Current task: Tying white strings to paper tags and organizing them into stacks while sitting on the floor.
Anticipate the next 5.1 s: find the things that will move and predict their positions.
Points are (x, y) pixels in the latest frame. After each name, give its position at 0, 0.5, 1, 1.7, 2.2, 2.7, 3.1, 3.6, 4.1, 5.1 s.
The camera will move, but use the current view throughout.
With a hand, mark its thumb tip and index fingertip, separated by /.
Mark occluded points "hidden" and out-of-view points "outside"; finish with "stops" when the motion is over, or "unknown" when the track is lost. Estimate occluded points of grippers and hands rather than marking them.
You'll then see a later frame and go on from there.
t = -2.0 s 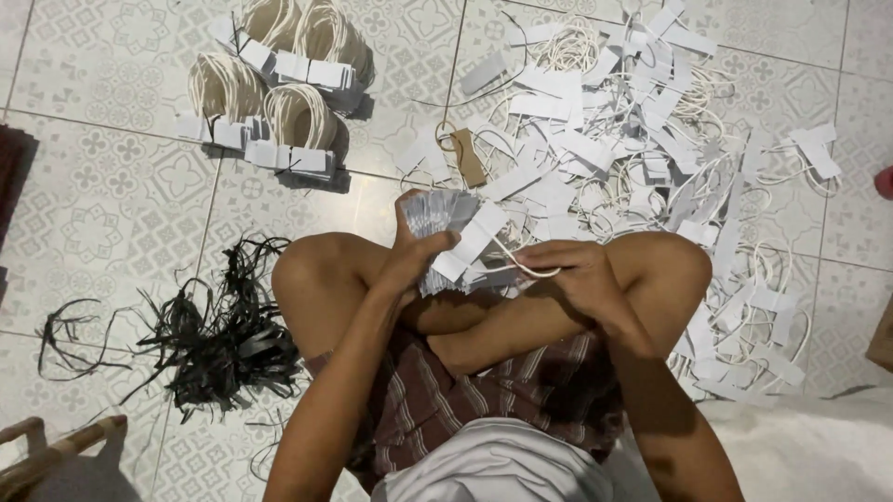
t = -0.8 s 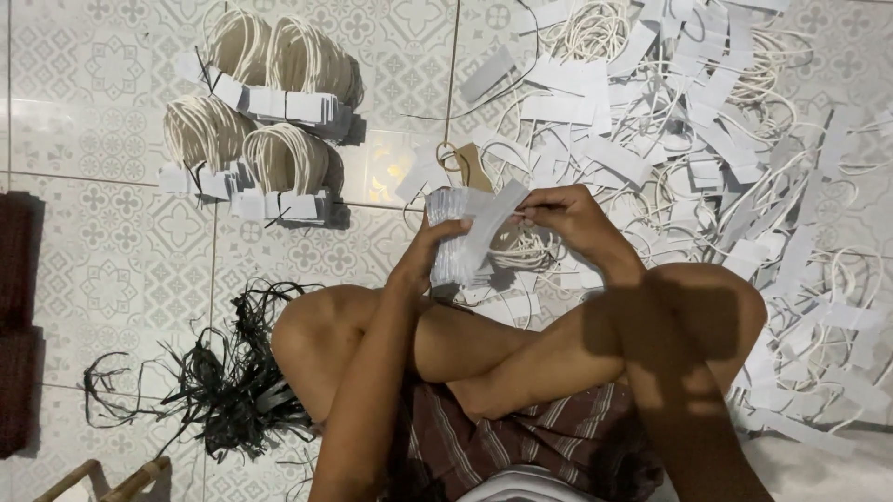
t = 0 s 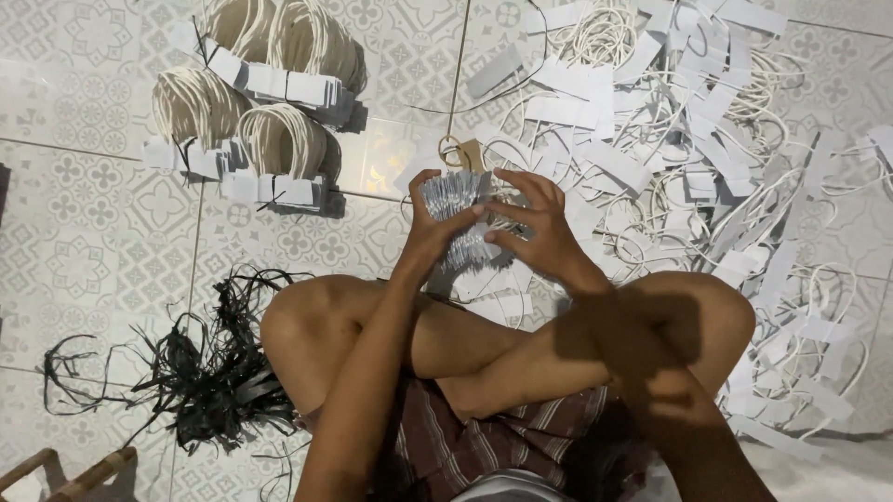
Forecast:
thick stack of white tags with string loops: (462, 219) (447, 211) (418, 199) (420, 204) (431, 202) (430, 205) (431, 203) (430, 201) (425, 200) (418, 201)
small bunch of white tags with string loops: hidden hidden hidden hidden (668, 147) (656, 143) (644, 137) (648, 130) (576, 197) (505, 270)
left hand: (487, 210)/(442, 171) (460, 208)/(413, 175) (435, 195)/(378, 180) (438, 198)/(382, 182) (434, 209)/(389, 184) (435, 211)/(390, 186) (436, 211)/(392, 186) (436, 208)/(392, 183) (441, 203)/(387, 182) (426, 208)/(378, 184)
right hand: (480, 236)/(481, 207) (519, 237)/(516, 211) (536, 213)/(532, 194) (541, 213)/(538, 204) (677, 122)/(687, 108) (666, 138)/(684, 120) (686, 117)/(699, 122) (677, 122)/(678, 112) (574, 161)/(568, 163) (530, 237)/(494, 235)

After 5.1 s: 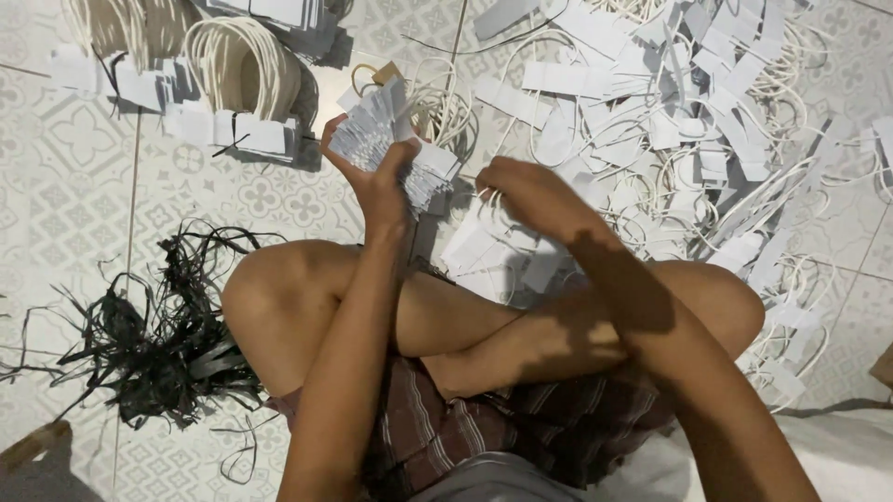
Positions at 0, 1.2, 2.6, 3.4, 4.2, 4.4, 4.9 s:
thick stack of white tags with string loops: (396, 144) (395, 148) (380, 148) (378, 135) (370, 131) (369, 132) (365, 126)
small bunch of white tags with string loops: (488, 230) (619, 119) (519, 254) (594, 112) (512, 161) (499, 157) (518, 153)
left hand: (406, 153)/(346, 118) (404, 155)/(347, 125) (394, 140)/(323, 123) (387, 143)/(324, 114) (380, 134)/(307, 115) stops
right hand: (519, 194)/(479, 190) (708, 33)/(704, 24) (531, 231)/(519, 238) (647, 113)/(651, 71) (545, 119)/(533, 102) (539, 131)/(535, 115) (570, 133)/(554, 111)

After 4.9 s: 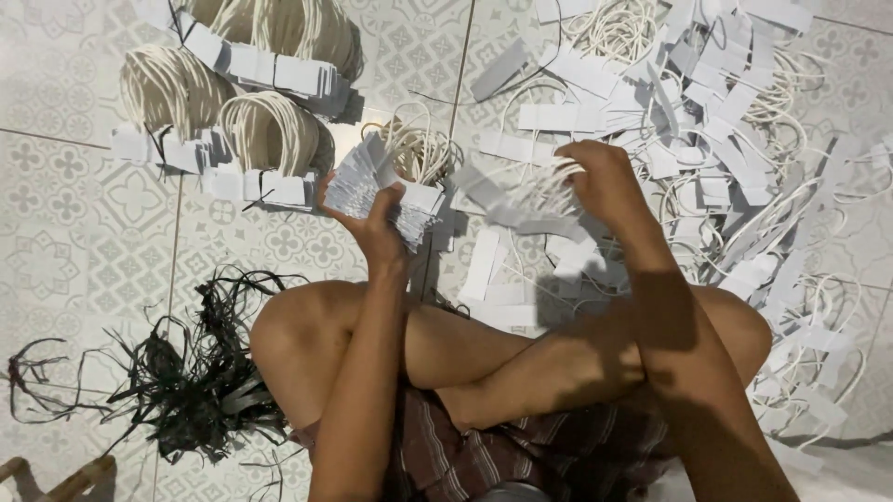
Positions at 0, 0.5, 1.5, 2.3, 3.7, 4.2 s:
thick stack of white tags with string loops: (385, 185) (444, 207) (443, 206) (444, 201) (453, 204) (457, 202)
small bunch of white tags with string loops: (527, 198) (535, 247) (523, 223) (604, 252) (591, 293) (514, 207)
left hand: (394, 192)/(333, 180) (460, 217)/(408, 160) (458, 208)/(408, 166) (430, 209)/(438, 188) (432, 209)/(442, 189) (441, 215)/(431, 185)
right hand: (576, 177)/(559, 159) (544, 186)/(534, 181) (529, 172)/(515, 156) (604, 181)/(591, 166) (619, 289)/(602, 265) (543, 130)/(555, 96)

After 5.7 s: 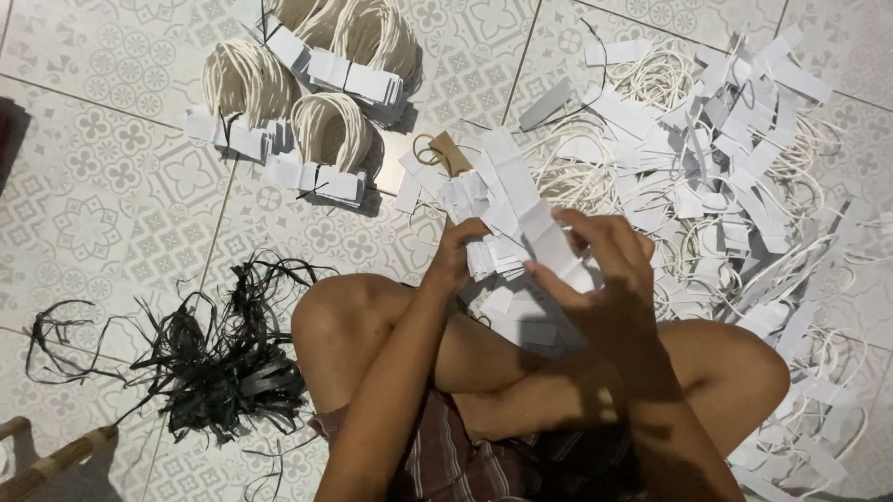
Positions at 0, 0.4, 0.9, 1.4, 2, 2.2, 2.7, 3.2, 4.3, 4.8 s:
thick stack of white tags with string loops: (493, 223) (489, 224) (489, 225) (493, 226) (497, 224) (490, 222) (480, 214) (482, 212) (471, 202) (464, 202)
small bunch of white tags with string loops: (550, 230) (528, 206) (529, 210) (538, 210) (564, 209) (602, 206) (651, 217) (654, 219) (605, 221) (608, 216)
left hand: (483, 235)/(477, 199) (496, 229)/(481, 178) (511, 232)/(476, 174) (515, 235)/(476, 176) (513, 226)/(472, 175) (503, 222)/(463, 177) (494, 215)/(457, 176) (500, 215)/(462, 174) (492, 201)/(438, 165) (477, 195)/(426, 163)
right hand: (527, 267)/(557, 214) (496, 246)/(531, 171) (505, 237)/(529, 170) (517, 244)/(534, 162) (547, 210)/(569, 146) (600, 185)/(629, 130) (701, 182)/(657, 185) (700, 184)/(658, 184) (588, 214)/(618, 195) (603, 199)/(608, 197)

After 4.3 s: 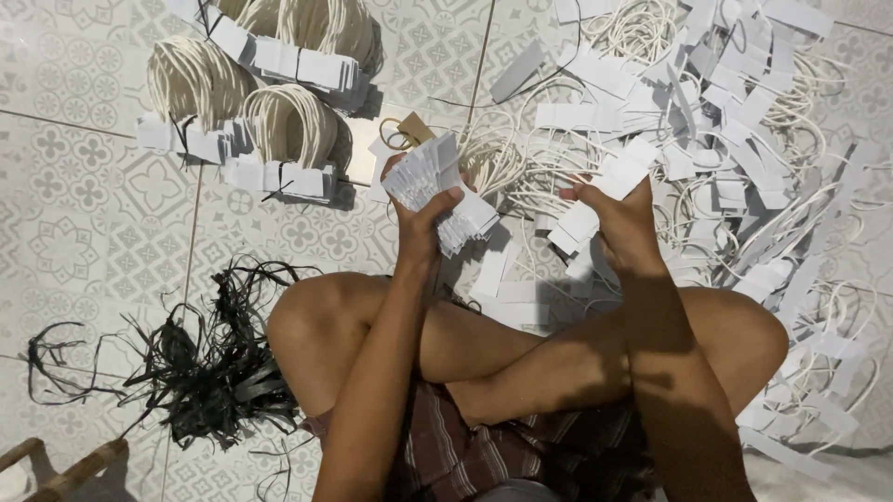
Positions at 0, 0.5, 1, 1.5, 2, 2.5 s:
thick stack of white tags with string loops: (445, 191) (440, 192) (409, 189) (445, 195) (431, 197) (467, 219)
small bunch of white tags with string loops: (594, 197) (596, 192) (610, 204) (603, 202) (567, 212) (526, 195)
left hand: (466, 190)/(408, 155) (451, 184)/(396, 153) (408, 185)/(347, 171) (493, 211)/(410, 178) (476, 200)/(397, 177) (505, 235)/(439, 178)
right hand: (575, 191)/(607, 167) (589, 174)/(595, 171) (613, 169)/(584, 161) (623, 178)/(617, 155) (568, 193)/(563, 169) (503, 221)/(528, 157)

